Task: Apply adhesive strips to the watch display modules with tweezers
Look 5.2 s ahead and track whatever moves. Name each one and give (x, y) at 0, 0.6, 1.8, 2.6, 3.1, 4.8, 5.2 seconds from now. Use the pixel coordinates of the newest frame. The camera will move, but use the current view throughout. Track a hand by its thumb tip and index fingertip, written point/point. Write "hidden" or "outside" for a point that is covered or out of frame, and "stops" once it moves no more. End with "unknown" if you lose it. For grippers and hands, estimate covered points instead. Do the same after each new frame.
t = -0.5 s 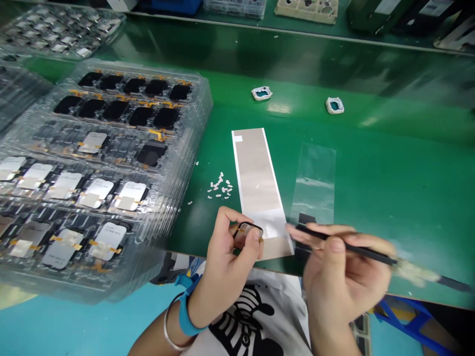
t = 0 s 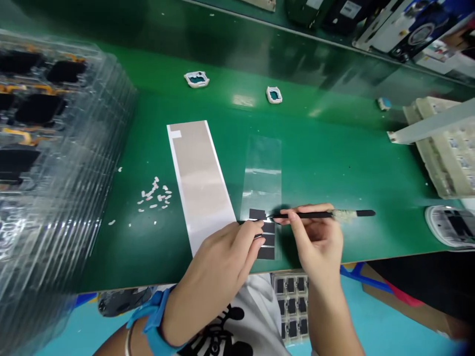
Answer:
black tweezers with taped grip: (321, 215) (327, 214) (293, 269) (287, 262) (286, 258) hidden hidden
watch display module: (256, 235) (256, 230) (210, 229) (209, 226) (208, 226) hidden outside
left hand: (258, 239)/(262, 239) (258, 234)/(263, 228) (211, 238)/(221, 188) (207, 233)/(217, 187) (205, 234)/(215, 188) unknown
right hand: (288, 211)/(296, 212) (296, 210)/(304, 212) (244, 244)/(261, 253) (237, 241)/(255, 248) (238, 240)/(255, 245) unknown

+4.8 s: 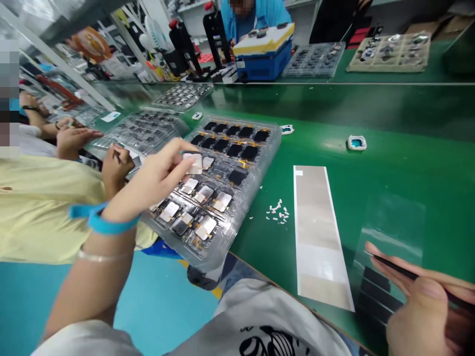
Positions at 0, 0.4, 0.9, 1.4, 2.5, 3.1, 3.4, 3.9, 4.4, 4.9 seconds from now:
black tweezers with taped grip: hidden hidden (458, 313) (443, 324) (306, 224) (302, 261) (304, 223) (324, 240) (329, 248) (323, 254)
watch display module: (193, 163) (221, 169) stops
watch display module: (237, 177) (237, 177) (236, 173) (268, 259) (278, 241) (275, 236) (274, 238) (278, 246) stops
left hand: (195, 167)/(202, 159) (229, 160)/(229, 158) (244, 175)/(235, 175) (274, 248)/(278, 247) (280, 238)/(284, 241) (282, 236)/(287, 237) (278, 233)/(281, 237) (282, 243)/(279, 243) (281, 245)/(283, 245) (288, 245)/(286, 243)

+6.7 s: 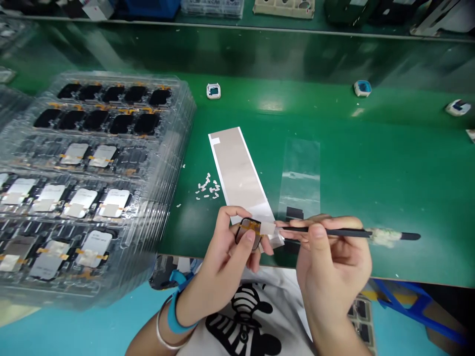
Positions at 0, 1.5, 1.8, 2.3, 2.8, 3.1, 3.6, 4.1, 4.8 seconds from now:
black tweezers with taped grip: (350, 233) (321, 235) (385, 227) (372, 218) (373, 216) (430, 246) (400, 272) (377, 266) (372, 262)
watch display module: (249, 232) (245, 231) (259, 234) (295, 232) (294, 231) (289, 226) (274, 222) (273, 219) (272, 217)
small beige adhesive patch: (267, 228) (248, 233) hidden hidden hidden hidden hidden hidden hidden
left hand: (252, 227)/(251, 222) (244, 223)/(243, 223) (268, 233)/(263, 231) (300, 237)/(304, 233) (296, 235)/(301, 230) (297, 229)/(304, 223) (277, 222)/(293, 196) (275, 226)/(285, 192) (272, 225)/(284, 192)
right hand: (311, 223)/(322, 226) (289, 223)/(298, 227) (332, 216)/(344, 219) (327, 208)/(327, 214) (330, 206)/(334, 212) (363, 223)/(383, 229) (323, 237)/(348, 245) (308, 235)/(330, 240) (307, 232)/(326, 238)

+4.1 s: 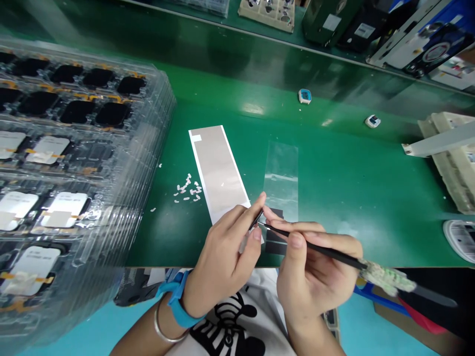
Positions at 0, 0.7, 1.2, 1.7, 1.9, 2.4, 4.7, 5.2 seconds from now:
watch display module: (256, 221) (255, 219) (257, 218) (256, 218) (256, 218) (257, 219) outside outside
left hand: (258, 228)/(268, 194) (256, 226)/(267, 194) (257, 225)/(267, 193) (256, 225)/(268, 193) (256, 226)/(268, 193) (256, 228)/(268, 193) outside outside

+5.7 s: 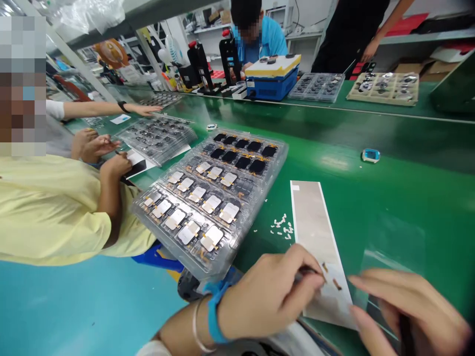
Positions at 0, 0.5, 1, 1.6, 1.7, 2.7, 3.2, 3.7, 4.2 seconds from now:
black tweezers with taped grip: hidden (342, 287) (341, 271) (349, 240) (355, 251) (358, 268) (355, 246) (434, 343) outside
watch display module: (310, 272) (296, 250) (295, 254) (302, 258) (300, 256) (305, 259) (305, 258) (324, 316) (332, 295)
left hand: (318, 284)/(322, 286) (307, 251)/(311, 253) (306, 257)/(308, 260) (306, 258)/(306, 257) (307, 255)/(305, 253) (302, 253)/(303, 256) (308, 256)/(304, 256) (328, 346)/(350, 354) (333, 302)/(338, 306)

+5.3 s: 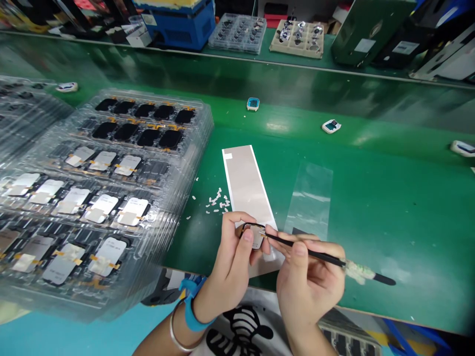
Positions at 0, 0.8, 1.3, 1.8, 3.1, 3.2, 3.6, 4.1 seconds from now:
black tweezers with taped grip: (328, 258) (326, 255) (375, 266) (390, 245) (389, 249) (387, 248) (422, 257) (446, 279)
watch display module: (253, 235) (253, 235) (248, 236) (307, 256) (300, 246) (300, 246) (296, 245) (269, 231)
left hand: (247, 229)/(253, 225) (248, 229)/(255, 226) (257, 228)/(248, 227) (311, 262)/(315, 261) (306, 249)/(310, 249) (306, 250)/(310, 249) (309, 248)/(308, 252) (283, 234)/(291, 233)
right hand: (298, 241)/(306, 246) (296, 239)/(303, 244) (337, 243)/(342, 246) (351, 239)/(360, 239) (347, 243)/(356, 245) (347, 242)/(355, 245) (373, 242)/(387, 246) (351, 247)/(388, 256)

